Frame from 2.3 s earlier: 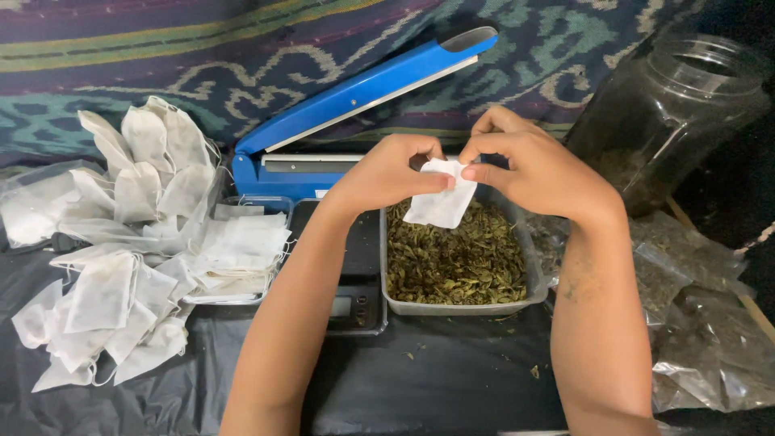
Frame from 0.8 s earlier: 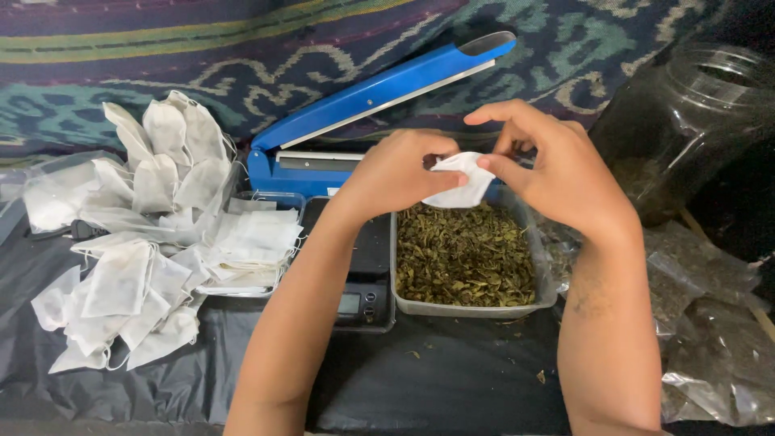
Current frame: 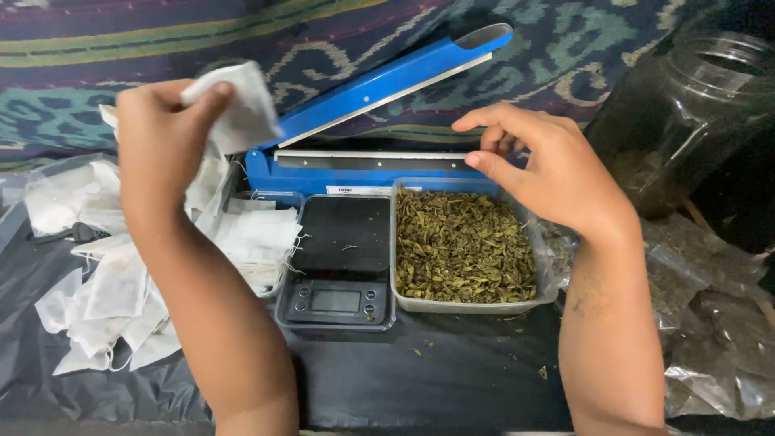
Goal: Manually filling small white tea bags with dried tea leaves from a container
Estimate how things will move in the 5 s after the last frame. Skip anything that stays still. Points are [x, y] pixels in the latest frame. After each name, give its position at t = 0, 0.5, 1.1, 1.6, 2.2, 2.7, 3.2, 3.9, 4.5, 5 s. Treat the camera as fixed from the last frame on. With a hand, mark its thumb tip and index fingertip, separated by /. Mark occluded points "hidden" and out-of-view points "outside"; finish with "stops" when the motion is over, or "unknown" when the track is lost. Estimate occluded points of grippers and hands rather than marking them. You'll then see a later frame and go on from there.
white drawstring tea bag: [240, 109] [341, 183] [331, 230] [335, 238] [373, 204] [428, 168] [428, 208] [392, 183] [167, 129] [174, 133]
left hand: [226, 90]/[188, 125] [327, 173]/[327, 184] [355, 189]/[315, 205] [354, 227]/[366, 232] [353, 184]/[365, 195] [396, 153]/[399, 158] [451, 165]/[457, 170] [415, 148]/[423, 158] [138, 105]/[142, 93] [170, 145]/[153, 113]
right hand: [473, 156]/[456, 128] [443, 194]/[428, 160] [456, 189]/[441, 159] [457, 191]/[440, 166] [460, 180]/[450, 167] [439, 178]/[441, 175] [450, 186]/[484, 208] [488, 135]/[494, 180] [491, 168]/[464, 145] [484, 178]/[463, 142]

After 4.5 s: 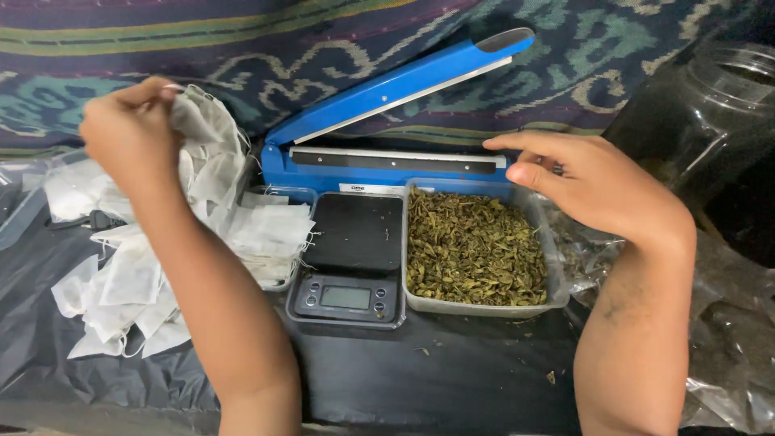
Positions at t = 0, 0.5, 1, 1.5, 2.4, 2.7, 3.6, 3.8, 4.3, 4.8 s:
white drawstring tea bag: [194, 119] [196, 124] [203, 136] [236, 142] stops
white drawstring tea bag: hidden hidden [272, 228] [278, 227] [271, 205] [272, 178] [500, 107] [503, 134] [512, 149] [539, 223]
left hand: [162, 95]/[167, 83] [188, 136]/[173, 104] [175, 147]/[199, 127] [278, 215]/[289, 206] [257, 178]/[268, 168] [244, 151]/[271, 147] [467, 120]/[468, 132] [469, 129]/[478, 138] [469, 157]/[481, 152] [519, 186]/[517, 182]
right hand: [511, 169]/[484, 145] [504, 178]/[483, 142] [510, 183]/[491, 153] [514, 197]/[490, 167] [502, 203]/[479, 169] [502, 196]/[479, 167] [518, 122]/[518, 145] [535, 114]/[541, 100] [540, 147]/[566, 99] [526, 164]/[535, 130]

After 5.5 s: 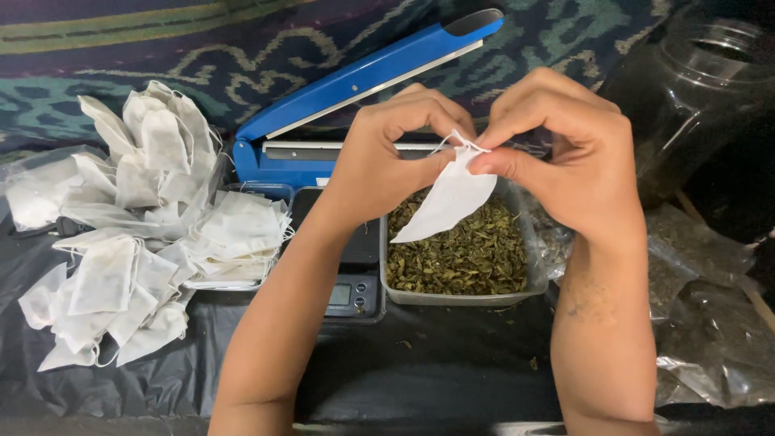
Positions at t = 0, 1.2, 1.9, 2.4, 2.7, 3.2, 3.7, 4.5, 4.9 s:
white drawstring tea bag: [452, 196] [449, 214] [460, 258] [451, 252] [458, 207] [451, 176] [445, 156] stops
left hand: [471, 151]/[467, 155] [464, 203]/[481, 196] [482, 247]/[465, 239] [461, 265]/[454, 243] [459, 260]/[467, 142] [462, 210]/[481, 101] [469, 195]/[475, 153] [458, 190]/[468, 153] [455, 188]/[466, 149]
right hand: [466, 163]/[482, 146] [473, 181]/[473, 188] [475, 252]/[499, 260] [464, 279]/[493, 255] [474, 209]/[469, 218] [481, 177]/[484, 185] [507, 152]/[520, 115] [468, 243]/[449, 225] [446, 251]/[434, 213]

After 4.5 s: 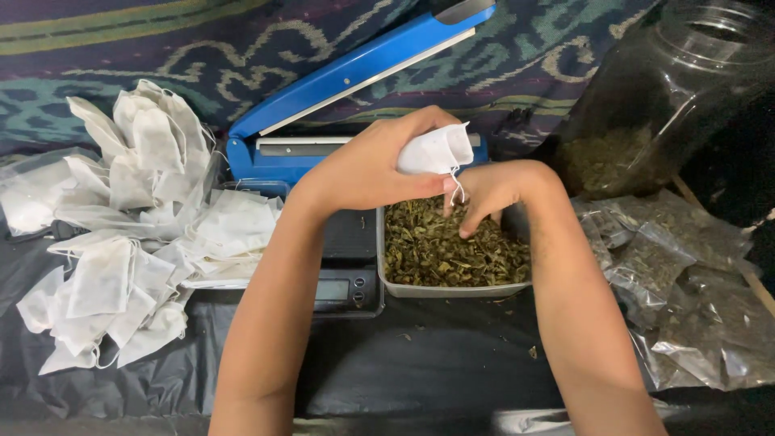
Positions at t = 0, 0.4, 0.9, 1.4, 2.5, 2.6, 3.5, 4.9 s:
white drawstring tea bag: [436, 151] [432, 150] [419, 147] [413, 142] [438, 188] [441, 183] [399, 127] [433, 185]
left hand: [449, 182]/[459, 145] [447, 180]/[457, 141] [428, 177]/[437, 135] [413, 170]/[435, 134] [429, 218]/[451, 187] [434, 210]/[454, 177] [421, 155]/[432, 127] [440, 218]/[455, 201]
right hand: [463, 235]/[444, 218] [442, 245]/[429, 207] [433, 261]/[435, 239] [439, 260]/[439, 237] [463, 192]/[468, 181] [469, 186]/[460, 169] [423, 276]/[420, 235] [455, 166]/[439, 160]

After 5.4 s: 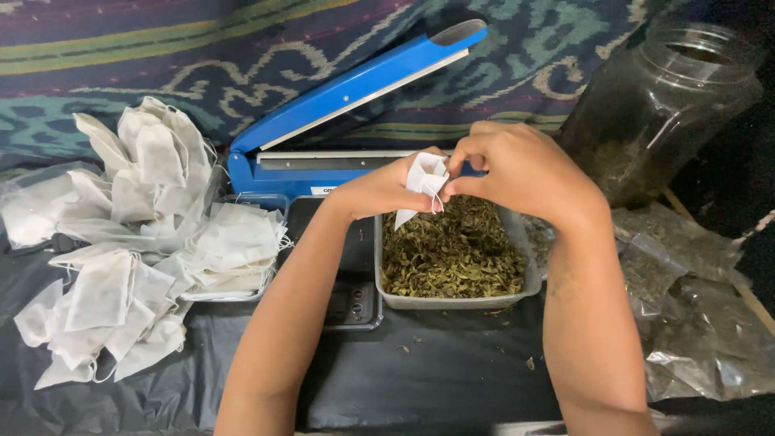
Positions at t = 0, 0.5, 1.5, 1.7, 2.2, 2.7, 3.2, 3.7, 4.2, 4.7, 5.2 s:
white drawstring tea bag: [424, 179] [421, 183] [416, 166] [410, 158] [406, 156] [424, 189] [433, 195] [433, 190] [439, 200] [433, 174] [422, 163]
left hand: [439, 209]/[448, 189] [441, 212]/[446, 188] [432, 190]/[439, 169] [431, 180]/[432, 163] [422, 176]/[429, 160] [416, 218]/[442, 195] [439, 224]/[463, 198] [442, 217]/[461, 191] [451, 218]/[457, 154] [451, 198]/[457, 178] [443, 184]/[438, 165]
right hand: [450, 184]/[460, 181] [450, 173]/[457, 186] [435, 257]/[436, 247] [417, 292]/[424, 270] [432, 265]/[439, 258] [463, 182]/[455, 175] [446, 190]/[437, 170] [461, 161]/[449, 175] [451, 173]/[457, 182] [450, 172]/[454, 169] [422, 287]/[417, 256]

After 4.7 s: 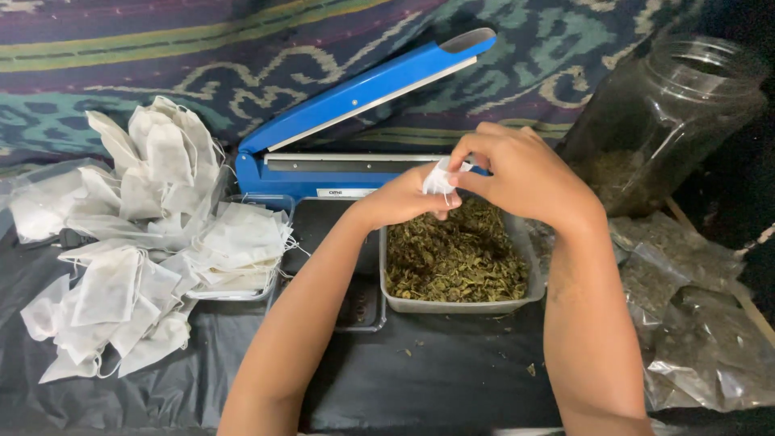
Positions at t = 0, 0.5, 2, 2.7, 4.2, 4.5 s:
white drawstring tea bag: [441, 180] [429, 169] [442, 194] [440, 191] [435, 188] [441, 203]
left hand: [458, 204]/[464, 185] [449, 191]/[445, 171] [462, 225]/[463, 211] [463, 216]/[462, 199] [448, 222]/[464, 187] [450, 211]/[471, 165]
right hand: [459, 179]/[462, 176] [427, 292]/[422, 261] [455, 195]/[451, 171] [454, 182]/[438, 184] [450, 214]/[433, 200] [449, 192]/[453, 201]

